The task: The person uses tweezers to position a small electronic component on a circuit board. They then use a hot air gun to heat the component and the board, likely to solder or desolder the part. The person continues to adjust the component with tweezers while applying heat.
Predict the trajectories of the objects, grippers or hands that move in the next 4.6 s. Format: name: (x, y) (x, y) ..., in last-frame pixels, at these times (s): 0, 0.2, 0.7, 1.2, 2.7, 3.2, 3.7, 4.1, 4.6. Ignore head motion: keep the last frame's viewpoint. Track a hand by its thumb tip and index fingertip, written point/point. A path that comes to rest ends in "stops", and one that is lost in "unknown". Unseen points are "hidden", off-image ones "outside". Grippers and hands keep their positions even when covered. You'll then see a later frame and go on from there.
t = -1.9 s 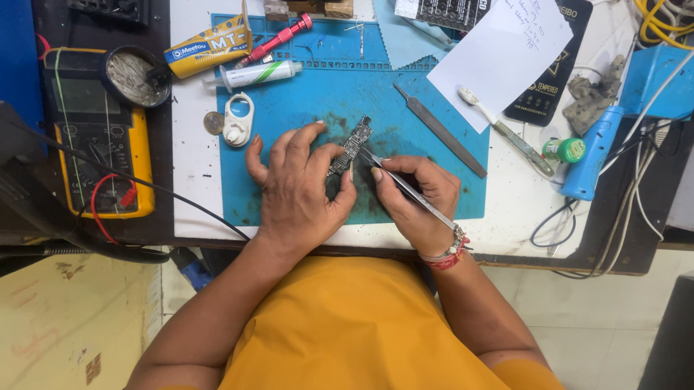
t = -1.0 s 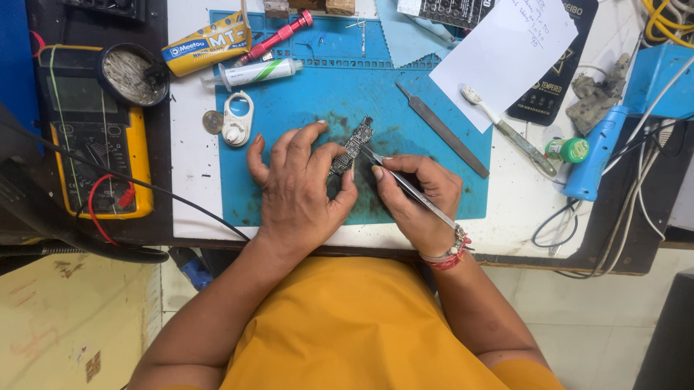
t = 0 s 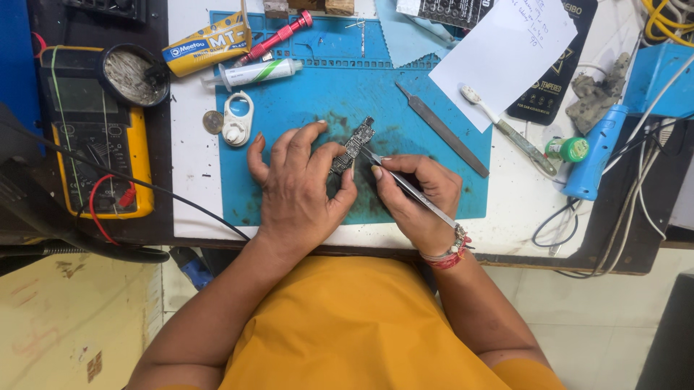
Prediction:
metal tweezers: (410, 190) (410, 190) (410, 190) (412, 190) (425, 162) stops
right hand: (378, 169)/(387, 162) (378, 170)/(387, 161) (379, 170)/(388, 162) (378, 170)/(388, 162) (377, 146)/(388, 140) (378, 145)/(388, 140) (385, 158)/(394, 152) stops

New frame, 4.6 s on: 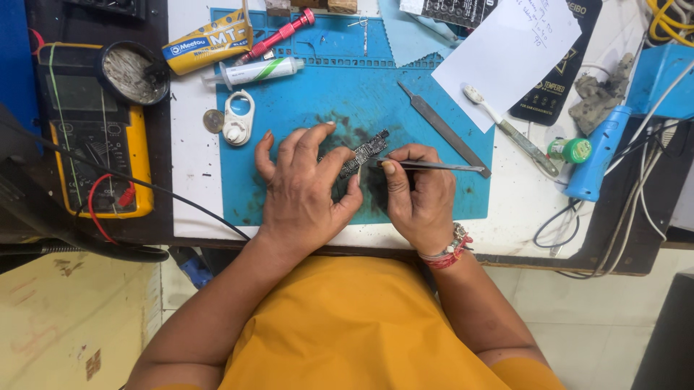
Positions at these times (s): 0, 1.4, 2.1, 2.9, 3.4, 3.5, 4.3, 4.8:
metal tweezers: (428, 165) (435, 156) (431, 158) (424, 165) (424, 166) (433, 163) (426, 157) (395, 112)
left hand: (356, 182)/(347, 157) (356, 181)/(349, 156) (356, 180)/(350, 155) (356, 179)/(350, 154) (355, 179)/(350, 153) (355, 179)/(350, 153) (354, 178)/(350, 153) (352, 182)/(349, 117)
right hand: (388, 158)/(397, 153) (393, 151)/(402, 146) (387, 152)/(399, 145) (374, 144)/(391, 134) (376, 144)/(391, 135) (388, 140)/(398, 133) (379, 140)/(390, 137) (356, 140)/(369, 115)

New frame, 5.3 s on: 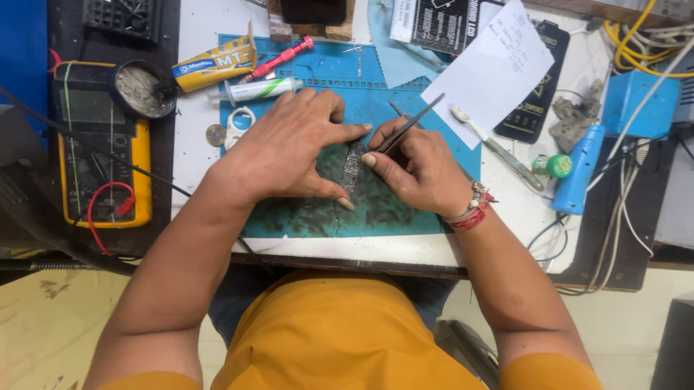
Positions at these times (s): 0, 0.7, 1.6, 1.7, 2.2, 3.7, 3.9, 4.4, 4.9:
small circuit board: (351, 168) (351, 161) (343, 167) (335, 163) (335, 154) stops
metal tweezers: (406, 127) (409, 132) (433, 101) (454, 87) (404, 107) (394, 136) (390, 132) (386, 142) (386, 146)
flat metal file: (413, 126) (413, 126) (438, 122) (441, 122) (456, 120) stops
left hand: (344, 205)/(362, 129) (342, 199)/(365, 124) (331, 152)/(337, 123) (330, 146)/(339, 120) (327, 148)/(339, 120) (324, 154)/(334, 117) stops
right hand: (366, 159)/(373, 147) (371, 154)/(379, 147) (402, 129)/(403, 122) (418, 108)/(418, 102) (381, 127)/(382, 119) (357, 154)/(363, 141) (353, 155)/(360, 135) (353, 160)/(355, 146) (352, 160)/(355, 147)

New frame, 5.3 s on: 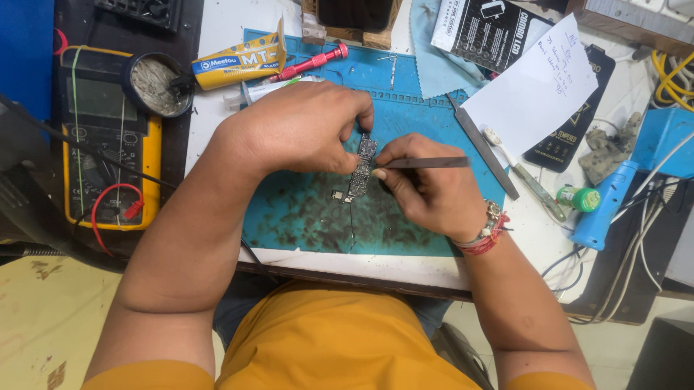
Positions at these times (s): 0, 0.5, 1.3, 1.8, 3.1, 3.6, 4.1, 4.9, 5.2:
small circuit board: (362, 168) (363, 166) (364, 167) (364, 168) (373, 153) stops
metal tweezers: (421, 164) (448, 130) (429, 145) (424, 150) (449, 134) (443, 137) (442, 139) (441, 140) (446, 137)
left hand: (348, 163)/(359, 127) (349, 163)/(358, 126) (349, 165)/(358, 126) (349, 164)/(356, 127) (357, 166)/(357, 140) (357, 165)/(357, 142) stops
right hand: (379, 171)/(387, 161) (393, 153)/(400, 147) (379, 163)/(390, 151) (379, 164)/(392, 151) (398, 142)/(414, 137) (395, 145)/(410, 138) stops

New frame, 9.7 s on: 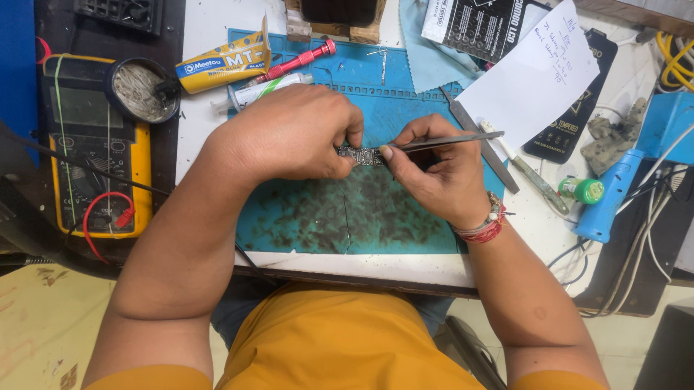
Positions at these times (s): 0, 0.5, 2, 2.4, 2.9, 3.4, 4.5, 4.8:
small circuit board: (363, 156) (362, 156) (365, 153) (365, 153) (364, 153) (373, 162) (436, 280) (436, 280)
metal tweezers: (436, 142) (435, 142) (444, 132) (435, 135) (434, 138) (456, 127) (366, 287) (389, 235)
black and yellow hot air gun: hidden hidden hidden hidden hidden hidden (292, 169) (432, 206)
left hand: (343, 168)/(347, 146) (343, 168)/(346, 145) (343, 166)/(346, 143) (343, 167)/(346, 143) (343, 168)/(346, 143) (353, 169)/(357, 131) (256, 276)/(222, 260) (373, 364)/(361, 356)
right hand: (387, 152)/(402, 148) (386, 151)/(400, 147) (391, 142)/(401, 140) (385, 144)/(393, 144) (383, 146)/(395, 146) (414, 119)/(412, 108) (363, 279)/(355, 290) (380, 253)/(372, 253)

